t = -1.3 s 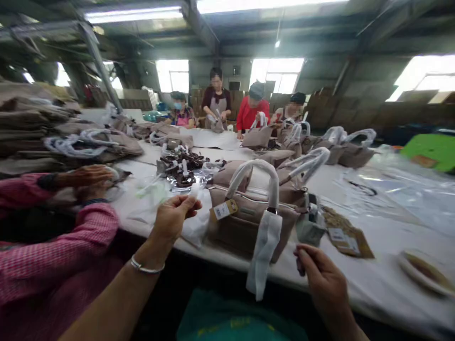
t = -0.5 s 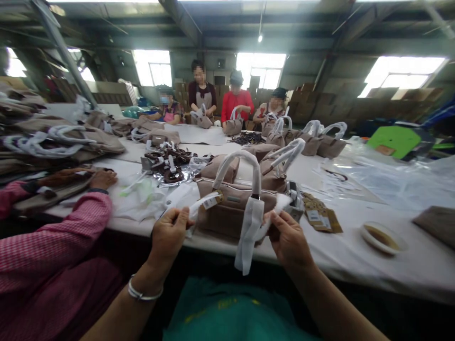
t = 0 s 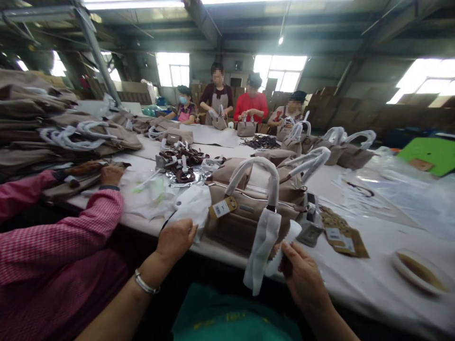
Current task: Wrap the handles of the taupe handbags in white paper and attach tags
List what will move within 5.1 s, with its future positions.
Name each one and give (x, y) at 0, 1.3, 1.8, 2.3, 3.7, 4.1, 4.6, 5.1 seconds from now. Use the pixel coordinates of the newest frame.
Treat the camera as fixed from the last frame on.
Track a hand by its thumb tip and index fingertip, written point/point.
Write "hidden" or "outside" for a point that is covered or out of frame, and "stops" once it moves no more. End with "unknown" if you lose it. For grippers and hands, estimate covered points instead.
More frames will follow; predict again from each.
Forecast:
white serrated paper strip: (288, 240) (278, 193) (260, 176) (263, 161) (262, 171) (262, 167) (260, 171) (267, 156)
left hand: (196, 225)/(190, 232) (220, 175)/(217, 176) (268, 158)/(259, 167) (264, 171)/(257, 169) (264, 169)/(261, 173) (260, 170)/(262, 170) (261, 171)/(262, 172) (263, 170)/(260, 175)
right hand: (281, 242)/(278, 253) (275, 210)/(275, 220) (257, 181)/(261, 177) (255, 176)/(257, 177) (271, 184)/(263, 177) (262, 170)/(261, 161) (266, 163)/(261, 171) (269, 133)/(269, 140)

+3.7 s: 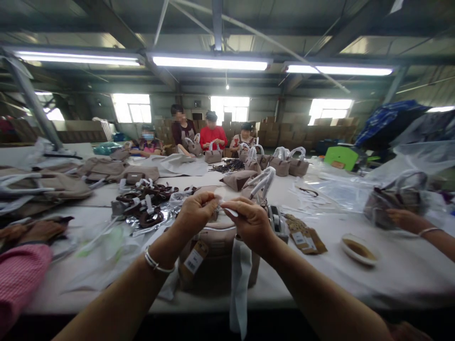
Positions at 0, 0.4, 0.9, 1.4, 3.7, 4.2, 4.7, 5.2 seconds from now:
taupe handbag with wrapped strap: (218, 256) (217, 257) (219, 253) (220, 251) hidden (330, 208) (325, 208) (325, 208)
white serrated paper strip: (220, 204) (220, 199) (219, 203) (223, 188) hidden hidden hidden hidden
right hand: (227, 214)/(220, 209) (218, 204)/(219, 193) (220, 197)/(220, 203) (221, 169)/(223, 175) (285, 275)/(282, 276) unknown

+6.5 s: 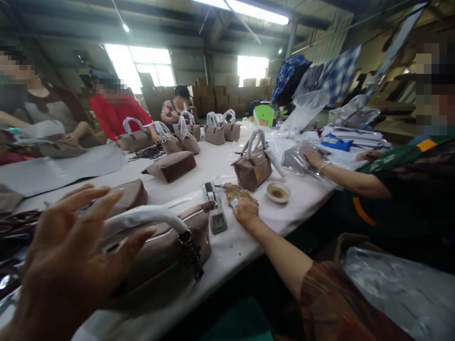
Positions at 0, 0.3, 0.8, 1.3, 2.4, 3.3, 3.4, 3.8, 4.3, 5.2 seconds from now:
taupe handbag with dark charm: (156, 251) (156, 251) (156, 251) (156, 251) (156, 251) (102, 331) (98, 338) outside (65, 330) (65, 330)
brown barcode hang tag: hidden (237, 201) (247, 197) (244, 201) hidden hidden hidden hidden (130, 338) outside
left hand: (144, 237)/(123, 191) (178, 291)/(189, 269) (234, 271)/(241, 269) (227, 266)/(234, 264) (148, 337)/outside (81, 291)/(110, 272) (83, 291)/(109, 276) (46, 305)/(63, 307) (103, 336)/(118, 331) outside/(104, 338)
right hand: (235, 209)/(240, 202) (239, 208)/(243, 203) (230, 192)/(233, 192) (238, 188)/(237, 193) (167, 331)/(169, 325) unknown

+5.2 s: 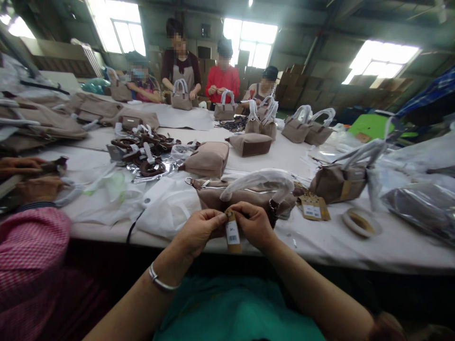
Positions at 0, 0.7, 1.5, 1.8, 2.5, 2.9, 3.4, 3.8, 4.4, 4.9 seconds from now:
taupe handbag with dark charm: (247, 197) (247, 197) (247, 197) (247, 197) (247, 197) (247, 197) (247, 197) (247, 197) (247, 197) (255, 205)
brown barcode hang tag: (232, 233) (224, 218) (228, 216) hidden hidden hidden hidden hidden (228, 220) (228, 220)
left hand: (233, 217)/(226, 221) (218, 208)/(222, 212) (222, 209)/(230, 205) (222, 209)/(231, 207) (225, 208)/(228, 214) (228, 207)/(227, 216) (223, 208)/(226, 214) (226, 206)/(229, 213) (273, 181)/(274, 155) (280, 146)/(260, 162)
right hand: (230, 212)/(226, 214) (234, 203)/(233, 204) (232, 205)/(233, 209) (232, 206)/(233, 210) (232, 206)/(233, 208) (229, 206)/(231, 209) (229, 205)/(229, 208) (231, 205)/(228, 207) (261, 231)/(253, 229) (278, 251)/(270, 250)

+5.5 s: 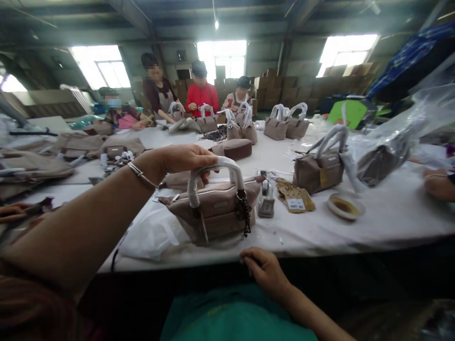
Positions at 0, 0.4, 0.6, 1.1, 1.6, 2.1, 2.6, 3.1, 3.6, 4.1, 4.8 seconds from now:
taupe handbag with dark charm: (212, 210) (209, 214) (210, 215) (207, 208) (203, 213) (211, 215) (210, 216) (214, 209) (216, 209) (217, 210) (208, 212)
white serrated paper strip: hidden hidden hidden (176, 241) (222, 210) (237, 201) (235, 257) hidden hidden hidden hidden
left hand: (220, 164)/(213, 175) (222, 160)/(214, 170) (220, 163)/(210, 175) (215, 159)/(210, 172) (214, 159)/(212, 172) (221, 182)/(215, 175) (222, 191)/(222, 184) (221, 185)/(219, 178) (226, 179)/(221, 172) (222, 175)/(218, 175) (213, 169)/(207, 184)
right hand: (247, 259)/(241, 261) (214, 218)/(207, 199) (212, 218)/(207, 200) (175, 260)/(174, 240) (233, 230)/(233, 240) (246, 214)/(244, 223) (226, 211)/(226, 206) (248, 295)/(239, 277) (256, 300)/(250, 283) (225, 285)/(217, 285) (190, 241)/(189, 246)

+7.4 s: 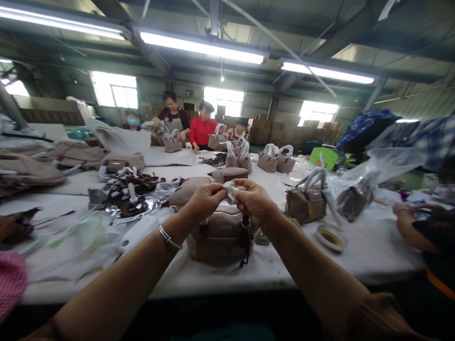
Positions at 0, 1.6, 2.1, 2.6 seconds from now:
white serrated paper strip: (230, 191) (231, 178) hidden hidden
left hand: (230, 192)/(227, 200) (222, 192)/(216, 177) (194, 221)/(174, 208) (192, 224)/(186, 222)
right hand: (230, 193)/(232, 185) (244, 169)/(243, 170) unknown

